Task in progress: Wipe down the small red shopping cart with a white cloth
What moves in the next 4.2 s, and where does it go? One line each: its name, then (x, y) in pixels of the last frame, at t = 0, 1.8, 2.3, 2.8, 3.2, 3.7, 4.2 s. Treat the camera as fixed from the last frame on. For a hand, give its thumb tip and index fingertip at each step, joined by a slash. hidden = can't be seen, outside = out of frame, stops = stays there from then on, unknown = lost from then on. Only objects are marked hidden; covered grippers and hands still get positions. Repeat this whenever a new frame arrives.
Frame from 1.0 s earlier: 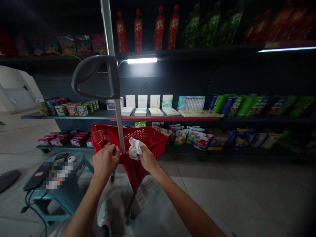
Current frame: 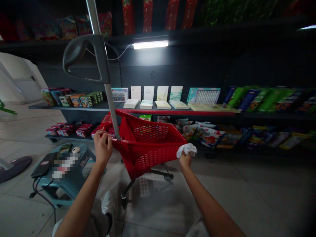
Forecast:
small red shopping cart: (146, 144) (150, 140) (149, 140) (147, 137) stops
white cloth: (187, 150) (176, 142) (185, 141) (155, 151) (137, 155) (128, 172) (140, 164)
left hand: (110, 135)/(111, 139) (119, 135)/(118, 137) (126, 141)/(112, 131) (137, 148)/(132, 146) stops
right hand: (184, 151)/(183, 149) (175, 142)/(178, 139) (183, 141)/(186, 140) (152, 151)/(154, 149) (137, 159)/(134, 154) (133, 169)/(128, 167) (142, 164)/(139, 163)

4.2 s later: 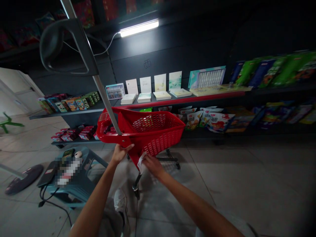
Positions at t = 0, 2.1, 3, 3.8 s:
small red shopping cart: (147, 133) (144, 137) stops
white cloth: (142, 162) (171, 149) (167, 137) (169, 138)
left hand: (134, 145)/(129, 144) (132, 149)/(127, 149) (123, 150)/(122, 148) (120, 147)/(120, 146)
right hand: (145, 162)/(141, 161) (171, 148)/(173, 147) (170, 139)/(166, 132) (173, 140)/(168, 134)

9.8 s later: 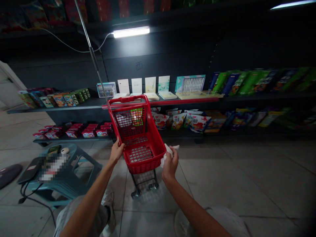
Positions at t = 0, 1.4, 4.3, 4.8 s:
small red shopping cart: (138, 138) (137, 148) (141, 144) (143, 142)
white cloth: hidden (141, 108) (126, 164) (128, 141)
left hand: (124, 146)/(125, 138) (119, 141)/(119, 134) (121, 137)/(122, 131) (122, 137)/(122, 130)

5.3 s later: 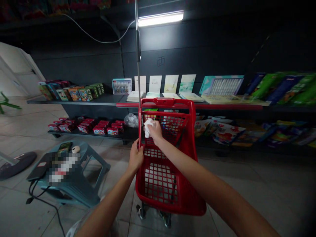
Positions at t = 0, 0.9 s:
white cloth: (149, 127) (156, 121)
right hand: (148, 127)/(149, 123) (156, 127)/(156, 122)

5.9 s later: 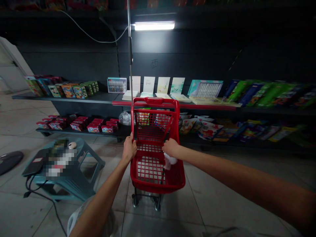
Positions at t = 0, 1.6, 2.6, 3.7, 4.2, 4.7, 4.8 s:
small red shopping cart: (156, 148) (151, 142) (151, 138) (158, 135) (163, 139) (171, 140) (171, 139)
white cloth: (169, 160) hidden (161, 132) hidden hidden hidden (159, 142)
left hand: (135, 140)/(137, 135) (144, 180)/(137, 179) (74, 157)/(72, 156) (141, 152)/(135, 157) (145, 153)/(137, 155) stops

